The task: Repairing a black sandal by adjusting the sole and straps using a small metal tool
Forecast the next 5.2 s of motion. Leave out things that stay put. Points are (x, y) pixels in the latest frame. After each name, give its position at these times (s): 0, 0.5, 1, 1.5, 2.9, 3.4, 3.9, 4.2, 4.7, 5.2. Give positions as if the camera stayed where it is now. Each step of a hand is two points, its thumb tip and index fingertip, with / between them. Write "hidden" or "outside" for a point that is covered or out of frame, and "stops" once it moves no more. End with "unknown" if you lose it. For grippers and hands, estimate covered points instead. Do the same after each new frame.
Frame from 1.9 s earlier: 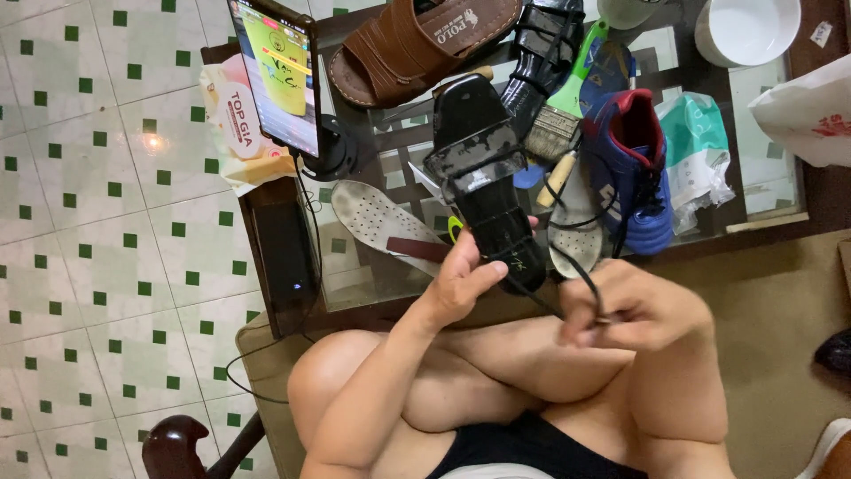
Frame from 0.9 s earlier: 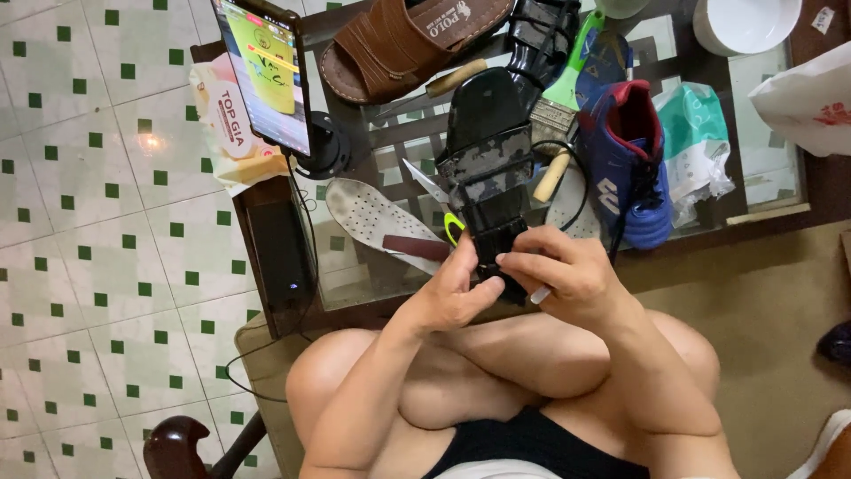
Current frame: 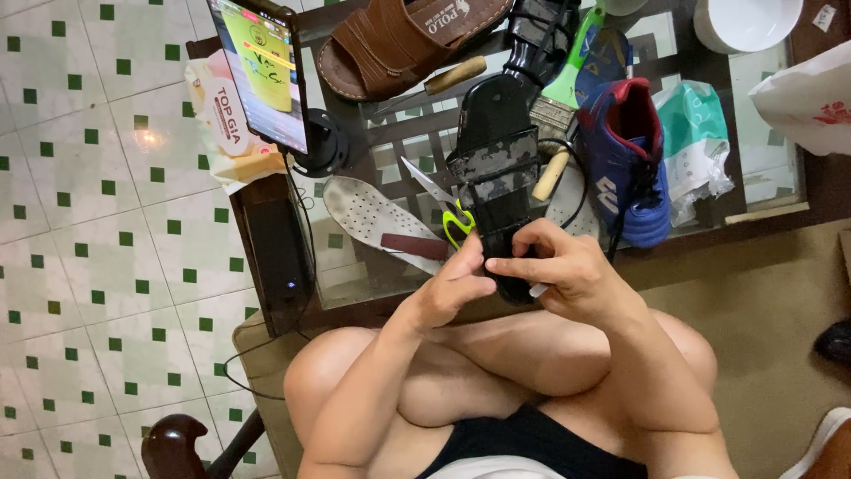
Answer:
black strappy sandal: (500, 184) (504, 185) (507, 184) (505, 183) (506, 176) (491, 169) (483, 170) stops
metal tweezers: (540, 289) (545, 303) (556, 281) (517, 296) hidden (596, 244) (571, 256) (565, 254) (572, 265) (569, 269)
left hand: (492, 278)/(508, 210) (491, 271)/(505, 213) (508, 278)/(521, 228) (497, 273)/(516, 229) (492, 243)/(494, 223) (490, 241)/(489, 213) (490, 244)/(487, 213) stops
right hand: (527, 260)/(493, 271) (516, 263)/(505, 287) (517, 259)/(509, 255) (518, 249)/(501, 248) (540, 248)/(528, 241) (600, 267)/(572, 237) (564, 263)/(544, 248) (554, 258)/(534, 242) (555, 269)/(531, 250) (559, 274)/(529, 255)

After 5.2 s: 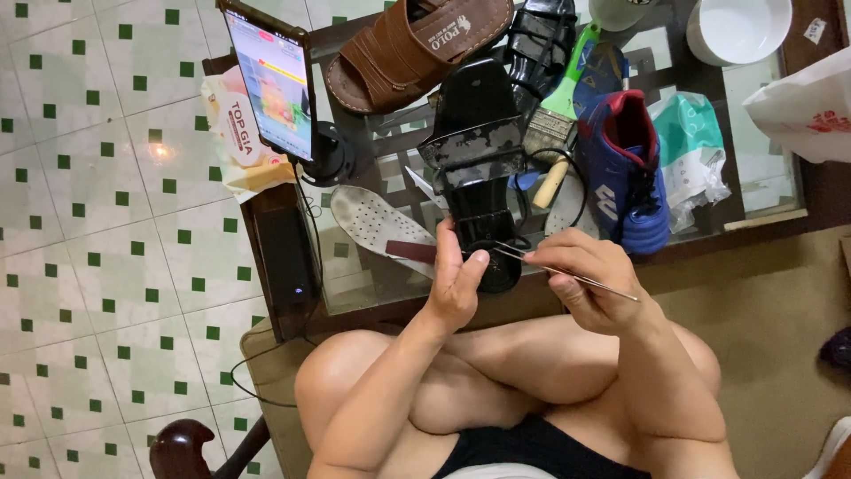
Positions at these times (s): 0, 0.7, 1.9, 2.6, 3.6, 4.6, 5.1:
black strappy sandal: (479, 176) (490, 181) (508, 188) (476, 175) (540, 206) (485, 181) (485, 182)
metal tweezers: (565, 271) (577, 269) (582, 272) (576, 268) (565, 249) (569, 267) (571, 268)
left hand: (490, 253)/(483, 218) (489, 252)/(487, 214) (504, 265)/(499, 231) (483, 247)/(482, 213) (518, 272)/(518, 241) (493, 250)/(485, 211) (492, 253)/(489, 219)
right hand: (555, 276)/(527, 259) (562, 274)/(539, 260) (570, 280)/(548, 260) (577, 275)/(542, 255) (558, 266)/(540, 238) (570, 266)/(541, 254) (552, 264)/(539, 255)

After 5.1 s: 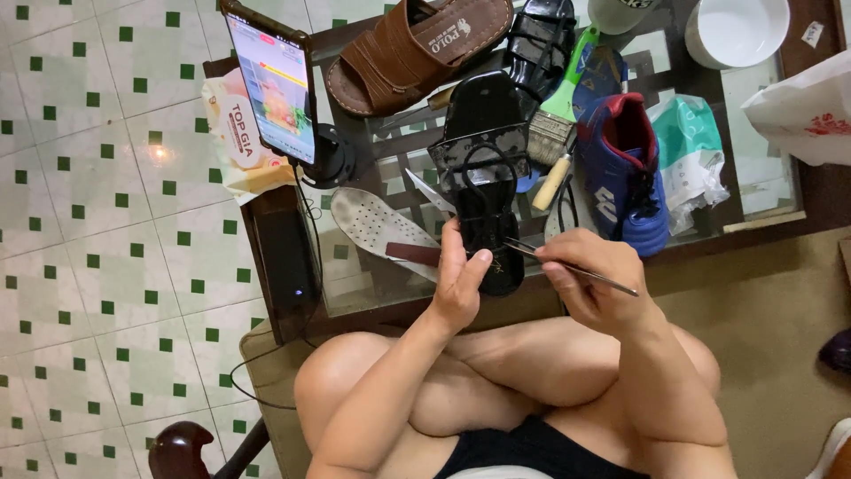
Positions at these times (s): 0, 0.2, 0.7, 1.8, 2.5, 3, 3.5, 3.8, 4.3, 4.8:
black strappy sandal: (485, 182) (495, 186) (557, 222) (489, 192) (473, 184) (502, 190) (483, 188) (485, 188) (491, 179) (475, 157)
metal tweezers: (570, 267) (584, 264) (614, 274) (609, 267) (559, 277) (706, 280) (655, 222) (560, 217) (541, 173) (522, 145)
left hand: (492, 253)/(488, 218) (500, 258)/(495, 222) (536, 287)/(536, 252) (487, 249)/(492, 215) (486, 256)/(483, 225) (493, 263)/(491, 219) (481, 257)/(480, 219) (490, 258)/(483, 220) (523, 274)/(491, 214) (518, 238)/(476, 190)
right hand: (552, 263)/(539, 254) (541, 255)/(529, 249) (570, 249)/(559, 242) (568, 247)/(555, 237) (531, 268)/(516, 255) (682, 221)/(680, 210) (613, 211)/(604, 223) (560, 225)/(545, 227) (506, 185)/(516, 208) (499, 154)/(498, 187)

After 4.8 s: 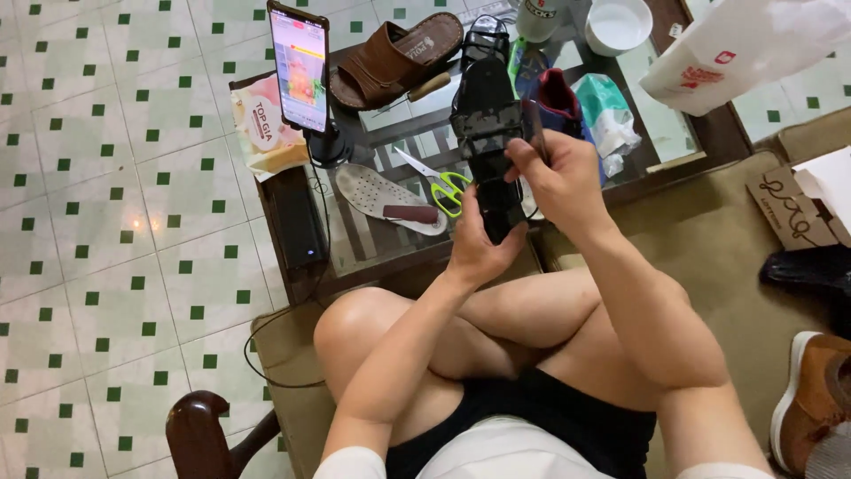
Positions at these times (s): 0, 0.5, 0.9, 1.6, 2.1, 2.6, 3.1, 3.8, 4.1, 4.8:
black strappy sandal: (489, 146) (475, 157) (472, 158) (522, 167) (543, 178) (552, 183) (551, 183) (564, 186) (567, 188) (539, 175)
metal tweezers: (536, 133) (579, 252) (623, 375) (520, 249) (518, 260) (526, 266) (537, 260) (536, 278) (544, 280) (637, 219)
left hand: (528, 227)/(488, 181) (513, 222)/(468, 182) (508, 222)/(484, 197) (533, 255)/(527, 221) (550, 265)/(556, 256) (562, 271)/(547, 228) (557, 277)/(539, 226) (558, 280)/(528, 213) (559, 283)/(533, 214) (551, 268)/(517, 205)
right hand: (513, 142)/(511, 174) (503, 264)/(507, 266) (608, 342)/(574, 335) (521, 238)/(511, 232) (542, 247)/(535, 242) (549, 253)/(537, 247) (555, 247)/(528, 238) (556, 261)/(542, 247) (558, 264)/(540, 256) (584, 213)/(586, 205)

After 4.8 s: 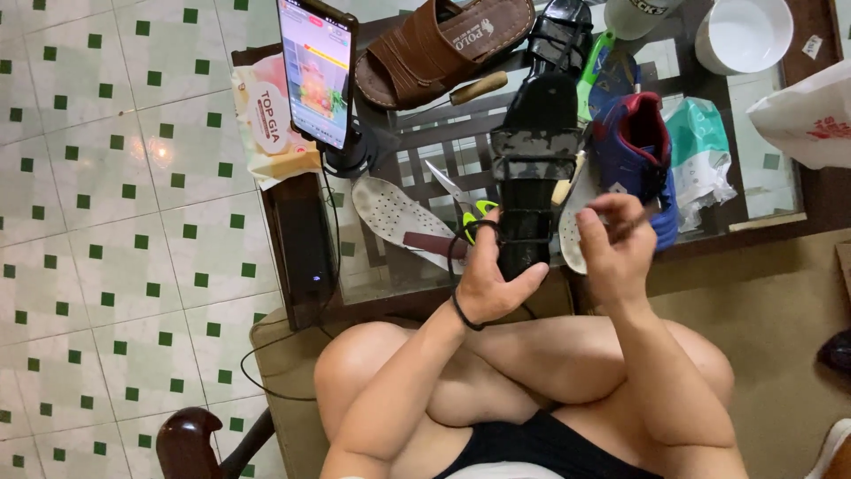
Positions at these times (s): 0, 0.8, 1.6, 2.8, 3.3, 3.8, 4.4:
black strappy sandal: (535, 176) (574, 176) (607, 152) (610, 159) (549, 179) (526, 190) (520, 202)
metal tweezers: (633, 221) (611, 209) (635, 187) (637, 192) (584, 210) (567, 226) (550, 235)
left hand: (547, 269)/(512, 207) (454, 201)/(481, 192) (518, 250)/(521, 281) (531, 287)/(521, 239) (482, 205)/(494, 184) (517, 234)/(510, 220) (492, 213)/(507, 219)
right hand: (580, 215)/(581, 207) (567, 236)/(572, 230) (594, 190)/(593, 199) (588, 193)/(588, 195) (555, 224)/(543, 214) (544, 243)/(531, 234) (545, 248)/(534, 243)

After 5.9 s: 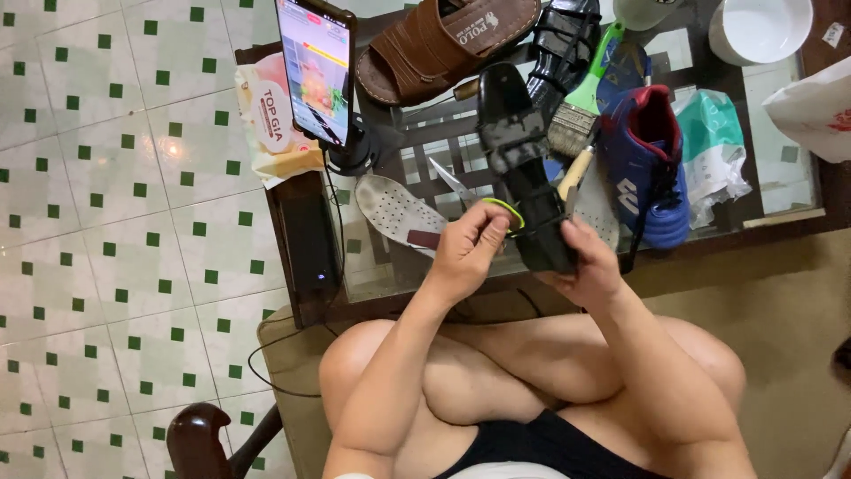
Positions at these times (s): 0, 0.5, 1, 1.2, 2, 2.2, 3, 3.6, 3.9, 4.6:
black strappy sandal: (521, 170) (534, 188) (528, 191) (528, 195) (509, 210) (492, 191) (514, 182) (524, 184) (514, 190) (509, 195)
left hand: (507, 220)/(515, 228) (526, 240)/(528, 244) (527, 241)/(522, 241) (529, 238)/(519, 224) (524, 251)/(510, 236) (512, 234)/(504, 222) (518, 215)/(512, 214) (523, 228)/(517, 217) (528, 244)/(516, 222) (522, 244)/(512, 221)
right hand: (568, 225)/(551, 231) (560, 237)/(550, 245) (541, 248)/(537, 245) (538, 250)/(540, 259) (529, 254)/(516, 254) (540, 242)/(525, 239) (540, 235)/(524, 225) (537, 234)/(527, 228) (544, 237)/(534, 226) (544, 238)/(534, 227)

